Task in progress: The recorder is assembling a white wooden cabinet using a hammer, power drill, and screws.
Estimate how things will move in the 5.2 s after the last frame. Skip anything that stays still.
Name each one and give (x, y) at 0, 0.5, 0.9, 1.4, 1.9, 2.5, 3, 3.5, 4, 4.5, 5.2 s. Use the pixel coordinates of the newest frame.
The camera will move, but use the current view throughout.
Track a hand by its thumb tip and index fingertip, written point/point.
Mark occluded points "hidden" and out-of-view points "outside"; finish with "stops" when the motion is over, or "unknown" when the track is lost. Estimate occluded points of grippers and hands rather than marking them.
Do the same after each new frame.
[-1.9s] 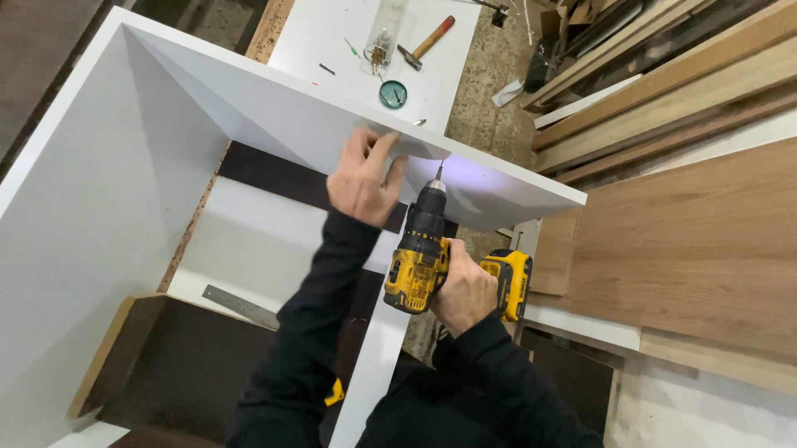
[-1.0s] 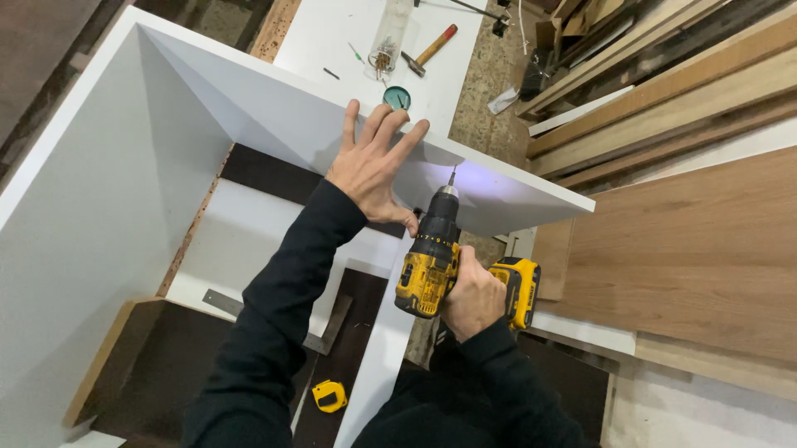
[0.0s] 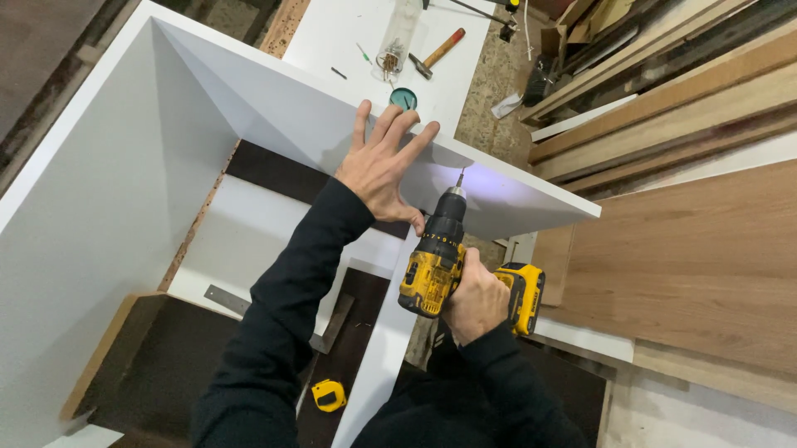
small screw: (463, 171) (464, 170) (463, 169) (460, 169) (458, 167) (450, 165) (453, 167) (453, 166) (453, 161) (452, 163) (444, 164)
left hand: (426, 238)/(431, 123) (425, 238)/(429, 123) (426, 235)/(429, 122) (422, 233)/(429, 121) (420, 230)/(406, 153) (426, 252)/(430, 237) (421, 248)/(434, 238) (406, 229)/(399, 207) (421, 194)/(428, 118) (409, 193)/(427, 119) (443, 168)/(437, 178)
right hand: (434, 281)/(463, 263) (438, 282)/(464, 264) (434, 279)/(463, 260) (446, 272)/(465, 256) (434, 273)/(456, 242) (435, 272)/(453, 243) (434, 268)/(452, 241) (430, 268)/(451, 241) (438, 258)/(455, 246) (433, 263)/(456, 248) (434, 275)/(450, 247)

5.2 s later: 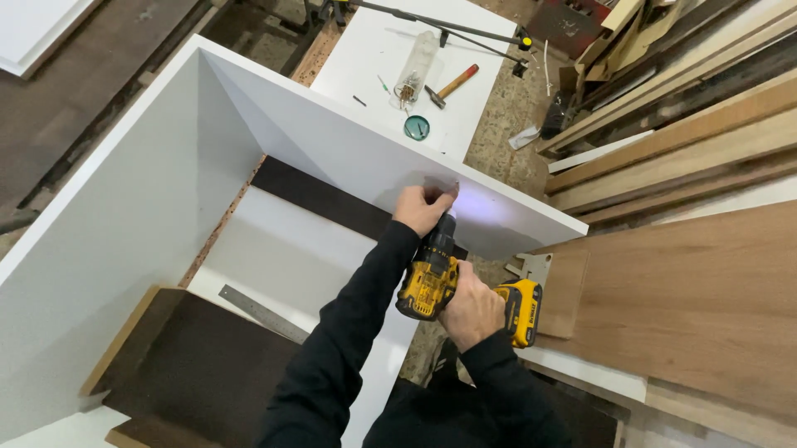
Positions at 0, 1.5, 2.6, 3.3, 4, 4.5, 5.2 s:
yellow and black cordless drill: (432, 274) (532, 317) (416, 360) (424, 362) (363, 332) (278, 274) (280, 268)
narrow white board with brackets: (386, 355) (386, 355) (386, 355) (386, 355) (386, 355) (386, 355) (372, 373)
left hand: (453, 192)/(448, 201) (487, 225)/(465, 202) outside outside outside (313, 407)/(311, 410) (389, 428)/(388, 426)
right hand: (439, 292)/(456, 265) (550, 320)/(532, 291) (440, 365)/(414, 353) (451, 364)/(423, 355) (385, 354)/(368, 327) (293, 279)/(264, 264) (395, 367)/(337, 373)

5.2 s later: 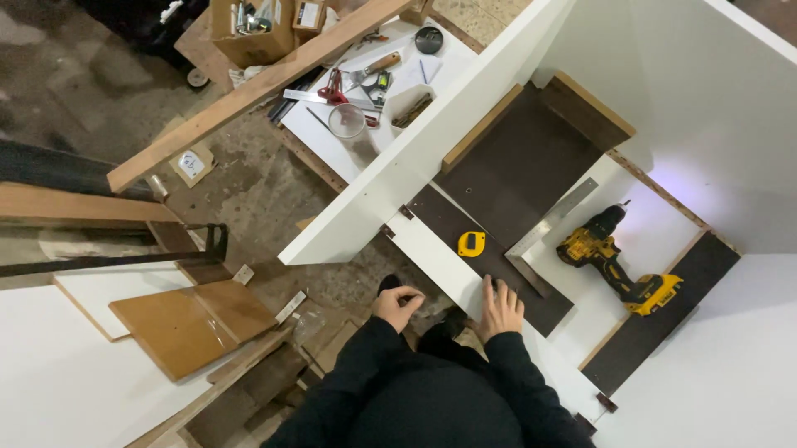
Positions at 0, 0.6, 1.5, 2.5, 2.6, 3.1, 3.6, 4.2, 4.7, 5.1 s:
narrow white board with brackets: (492, 311) (471, 297) (469, 286) (507, 350) (580, 381) outside outside outside outside outside
small screw: hidden hidden hidden (421, 311) (430, 310) hidden hidden hidden hidden (610, 398)
left hand: (421, 297)/(420, 295) (408, 294)/(413, 293) (473, 288)/(477, 284) (440, 334)/(445, 331) (452, 341)/(457, 340) (524, 426)/(525, 422) unknown
right hand: (466, 323)/(489, 272) (492, 331)/(484, 290) (477, 380)/(536, 302) (571, 359)/(618, 332) (642, 373)/(717, 374) outside outside outside outside outside

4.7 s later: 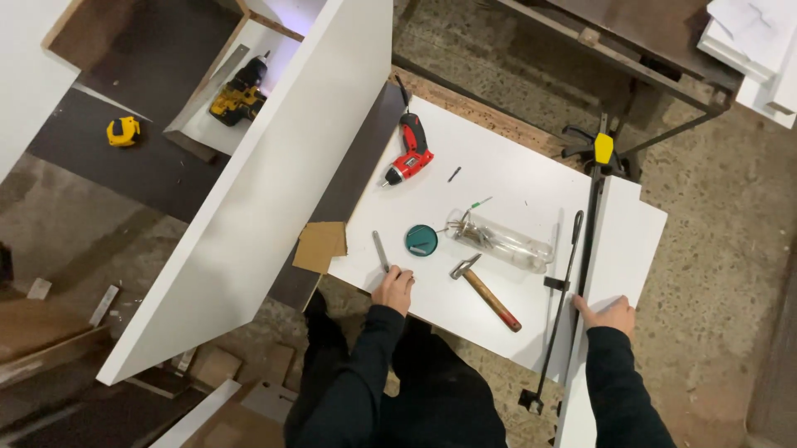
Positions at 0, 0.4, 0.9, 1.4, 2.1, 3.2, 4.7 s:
narrow white board with brackets: (606, 299) (615, 268) hidden hidden outside (161, 196) (173, 180)
left hand: (413, 280)/(412, 275) (401, 301)/(400, 290) (264, 357)/(265, 352) (31, 218)/(44, 187) outside (118, 178)/(145, 176) (128, 146)/(116, 128)

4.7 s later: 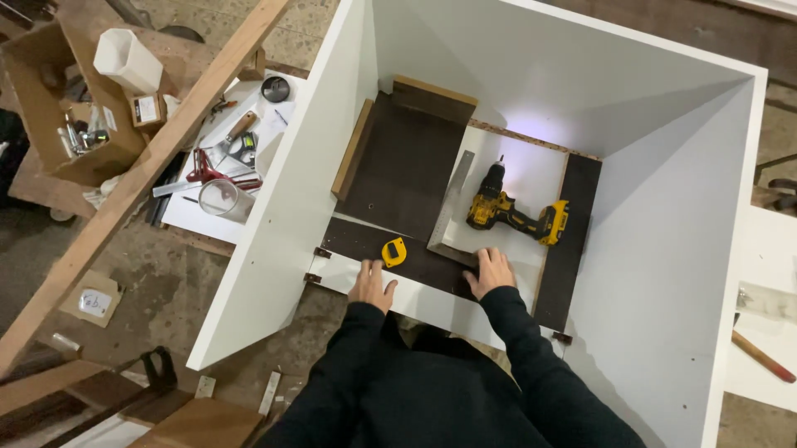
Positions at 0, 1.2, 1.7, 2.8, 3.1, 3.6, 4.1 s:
white wooden cabinet: (536, 81) (536, 81) (536, 81) (536, 81) (536, 81) (561, 76) (565, 76)
narrow white board with brackets: (436, 307) (458, 311) stops
yellow tape measure: (394, 253) outside hidden hidden hidden hidden hidden
metal try square: (446, 214) outside (740, 335) outside hidden hidden hidden
left hand: (396, 282)/(381, 267) outside (654, 306)/(649, 304) (459, 364)/(457, 327) (332, 119)/(309, 101) (350, 128)/(314, 125) (348, 127)/(318, 124)
right hand: (465, 273)/(477, 255) outside (707, 362)/(710, 347) unknown

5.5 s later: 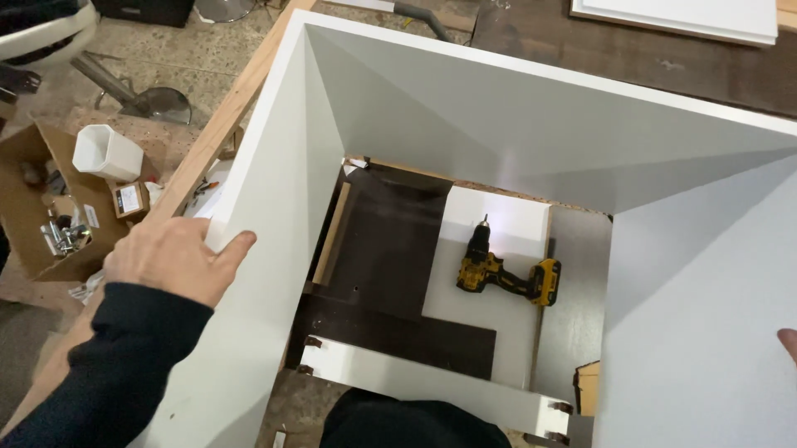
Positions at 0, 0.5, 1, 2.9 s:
white wooden cabinet: (511, 131) (502, 188) (500, 283) (513, 252)
narrow white board with brackets: (433, 388) (436, 378) (424, 375) (449, 357)
left hand: (248, 240)/(199, 263) (179, 366)/(152, 379) (204, 435)/(163, 445) outside/(40, 439)

